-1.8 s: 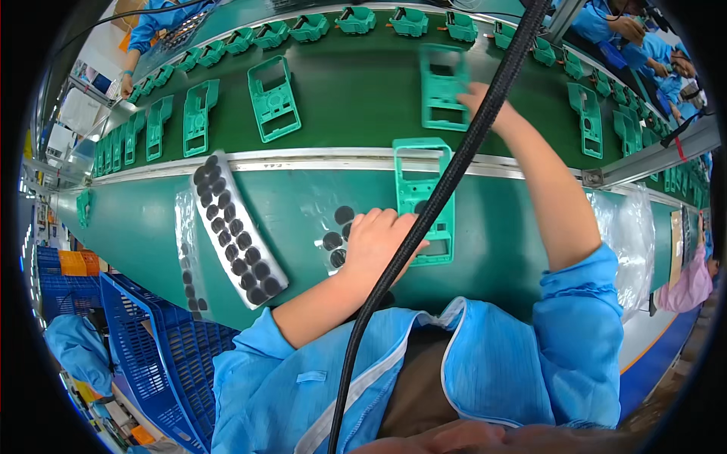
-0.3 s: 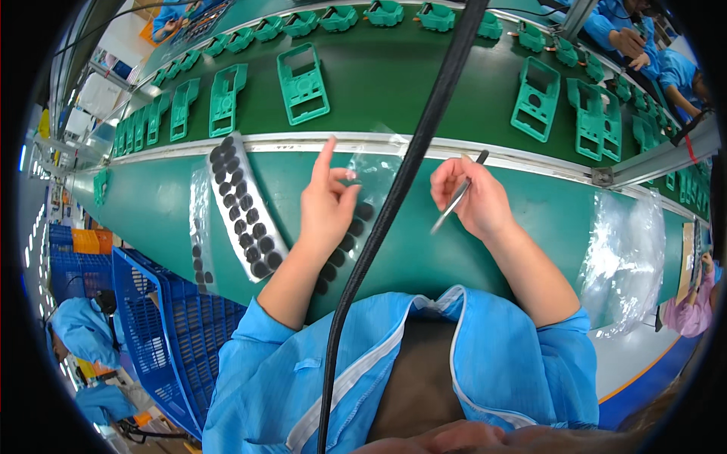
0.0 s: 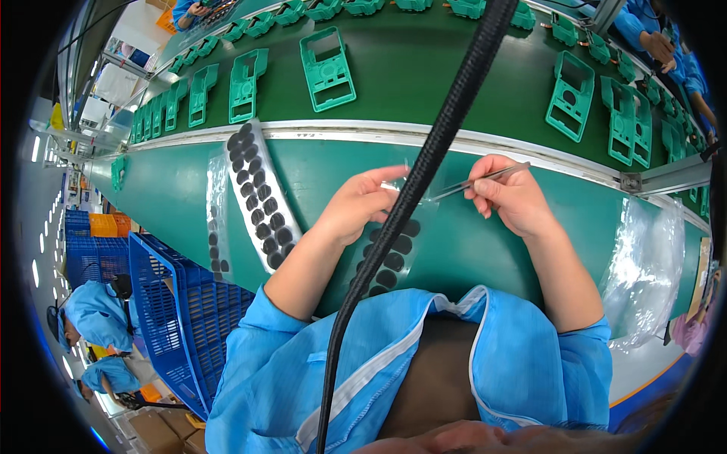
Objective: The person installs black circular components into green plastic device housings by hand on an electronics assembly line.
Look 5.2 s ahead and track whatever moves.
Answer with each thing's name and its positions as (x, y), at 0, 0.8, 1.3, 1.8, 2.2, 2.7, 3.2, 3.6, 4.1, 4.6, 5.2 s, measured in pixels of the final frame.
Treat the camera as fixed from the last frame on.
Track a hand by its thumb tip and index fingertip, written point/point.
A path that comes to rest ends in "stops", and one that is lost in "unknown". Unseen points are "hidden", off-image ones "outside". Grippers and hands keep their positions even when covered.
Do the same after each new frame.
green plastic housing: (327, 69) (327, 69) (327, 69) (327, 69) (327, 69) (377, 67) (453, 197) (446, 190) (441, 185) stops
metal tweezers: (479, 182) hidden hidden hidden (484, 171) (495, 153) (503, 181) (490, 185) hidden hidden hidden
clear sheet of black discs: (392, 236) (404, 222) (406, 221) (408, 221) (361, 201) stops
black round mesh disc: hidden hidden hidden (423, 218) (443, 191) (455, 174) (465, 207) (451, 209) hidden hidden hidden
left hand: (398, 194)/(405, 172) (416, 201)/(430, 184) (416, 202)/(430, 186) (421, 205)/(430, 184) (329, 167)/(303, 124) (348, 81)/(352, 95) (420, 224)/(407, 214) (425, 223)/(429, 174) (426, 227)/(432, 182) (425, 227)/(434, 188) (425, 228)/(435, 190)
right hand: (475, 182)/(472, 177) (466, 186)/(473, 178) (463, 186)/(471, 179) (452, 198)/(462, 193) (481, 168)/(490, 164) (496, 146)/(501, 140) (498, 175)/(510, 170) (478, 186)/(494, 178) (476, 188)/(489, 180) stops

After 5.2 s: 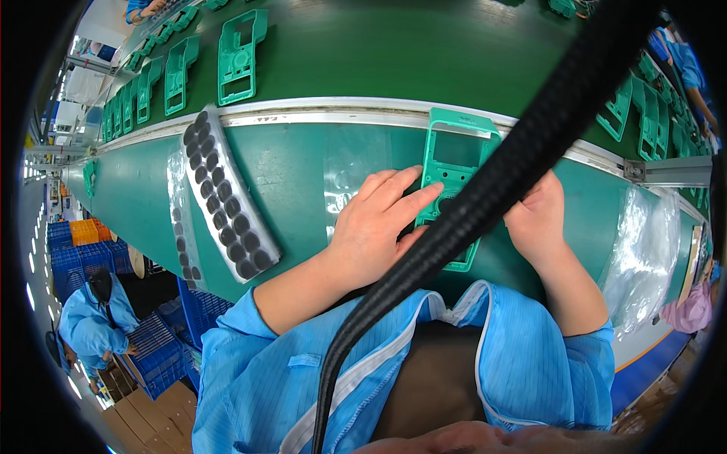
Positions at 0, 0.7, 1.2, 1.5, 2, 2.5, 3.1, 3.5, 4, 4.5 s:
metal tweezers: hidden hidden hidden hidden hidden hidden (517, 179) (495, 186) stops

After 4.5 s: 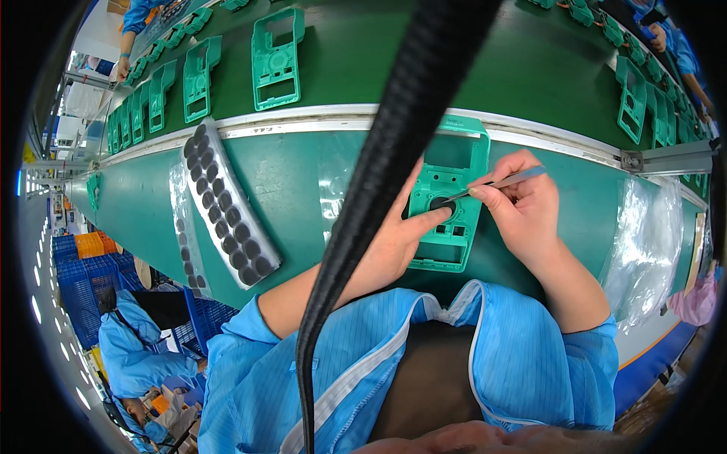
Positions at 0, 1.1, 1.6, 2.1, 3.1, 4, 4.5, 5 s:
green plastic housing: (449, 193) (449, 202) (471, 188) (609, 89) stops
green plastic housing: (277, 59) (277, 59) (277, 59) (277, 59) (277, 59) (277, 59) (345, 39) (527, 36)
metal tweezers: (492, 186) (537, 189) (506, 175) (579, 115) (451, 203) (531, 185) (506, 177) (513, 173)
clear sheet of black discs: (332, 209) (332, 209) (332, 209) (339, 216) (414, 227) (391, 234) stops
black round mesh disc: (443, 207) (445, 214) (470, 191) (611, 92) stops
black round mesh disc: hidden hidden hidden hidden (408, 233) (479, 208) (458, 197) (467, 190)
left hand: (415, 223)/(448, 216) (405, 230)/(443, 218) (352, 185)/(322, 132) (350, 165)/(339, 142) (402, 205)/(419, 186) (351, 178)/(321, 131) (341, 51)/(340, 44) (391, 19)/(348, 6)
right hand: (477, 187)/(494, 178) (530, 173)/(517, 176) (498, 183)/(506, 191) (568, 114)/(567, 104) (449, 201)/(457, 194) (537, 182)/(546, 178) (511, 171)/(517, 171) (520, 168)/(526, 167)

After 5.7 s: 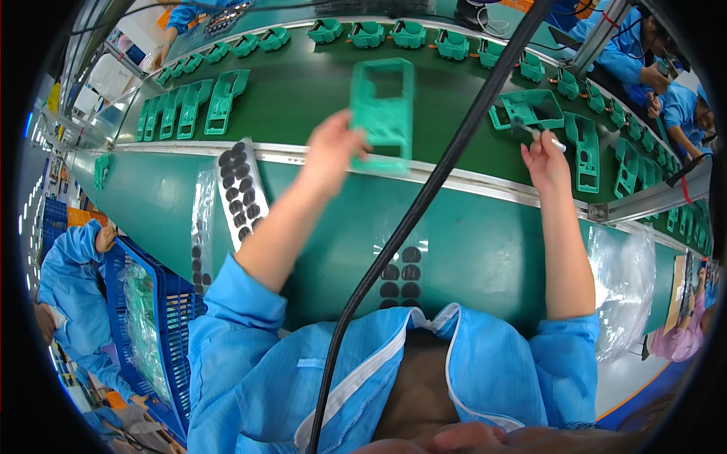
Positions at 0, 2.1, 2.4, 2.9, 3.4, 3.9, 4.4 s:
green plastic housing: (382, 116) (452, 242) (452, 243) (452, 245) (452, 244) (452, 243) hidden
metal tweezers: (541, 136) (495, 237) (495, 236) (489, 238) stops
black round mesh disc: (517, 125) hidden hidden (447, 252) stops
left hand: (365, 133)/(366, 116) (425, 250)/(444, 200) unknown
right hand: (547, 130)/(545, 133) (479, 240)/(488, 240) (480, 239)/(490, 237) (479, 241)/(488, 238) (479, 242)/(489, 239) (477, 241)/(484, 241) (475, 244)/(478, 249)

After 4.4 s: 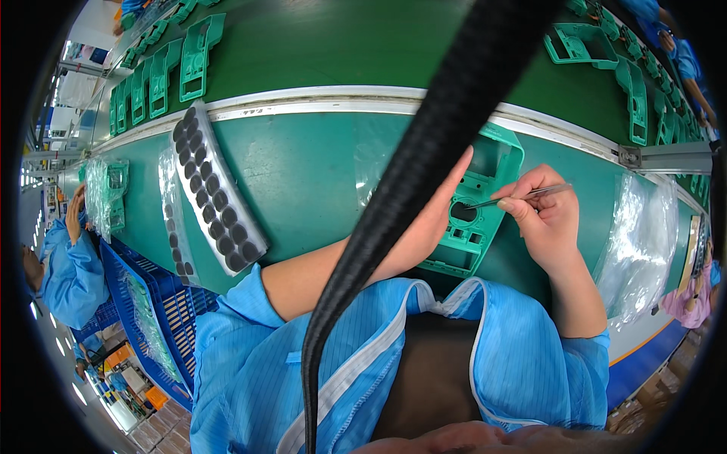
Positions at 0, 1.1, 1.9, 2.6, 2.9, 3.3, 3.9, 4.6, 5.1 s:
metal tweezers: (520, 196) (527, 192) (523, 195) (522, 197) (522, 197) (518, 196) (520, 193) (546, 195) (542, 216)
right hand: (503, 202)/(506, 209) (508, 198)/(522, 194) (506, 199)/(515, 200) (506, 201)/(508, 207) (505, 201)/(507, 205) (502, 198)/(504, 201) (503, 195)/(504, 199) (531, 194)/(544, 193) (520, 212)/(532, 213)

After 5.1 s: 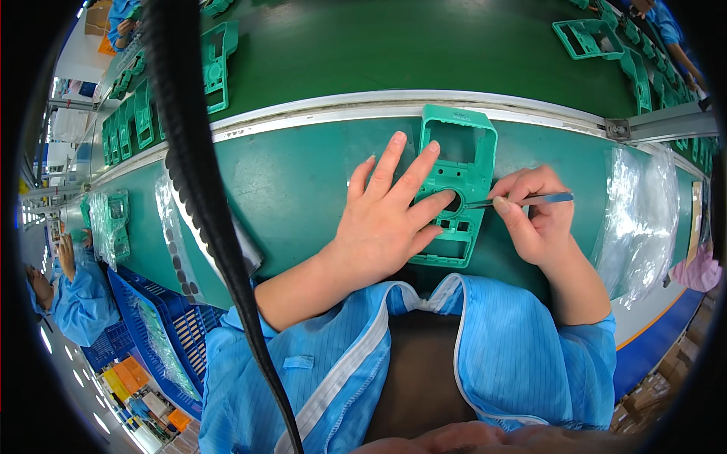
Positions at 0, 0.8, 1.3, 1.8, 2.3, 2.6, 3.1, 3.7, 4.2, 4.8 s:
metal tweezers: (520, 201) (514, 211) (514, 201) (509, 218) (514, 188) (513, 196) (512, 187) (519, 185) (502, 226) (513, 187)
left hand: (428, 231)/(446, 201) (427, 231)/(446, 184) (430, 229)/(445, 158) unknown
right hand: (497, 200)/(509, 199) (488, 210)/(499, 209) (492, 199)/(506, 198) (484, 212)/(496, 214) (499, 188)/(506, 191) (496, 196)/(509, 196) (496, 193)/(507, 191) (504, 189)/(520, 181) (482, 223)/(494, 223) (498, 189)/(508, 188)

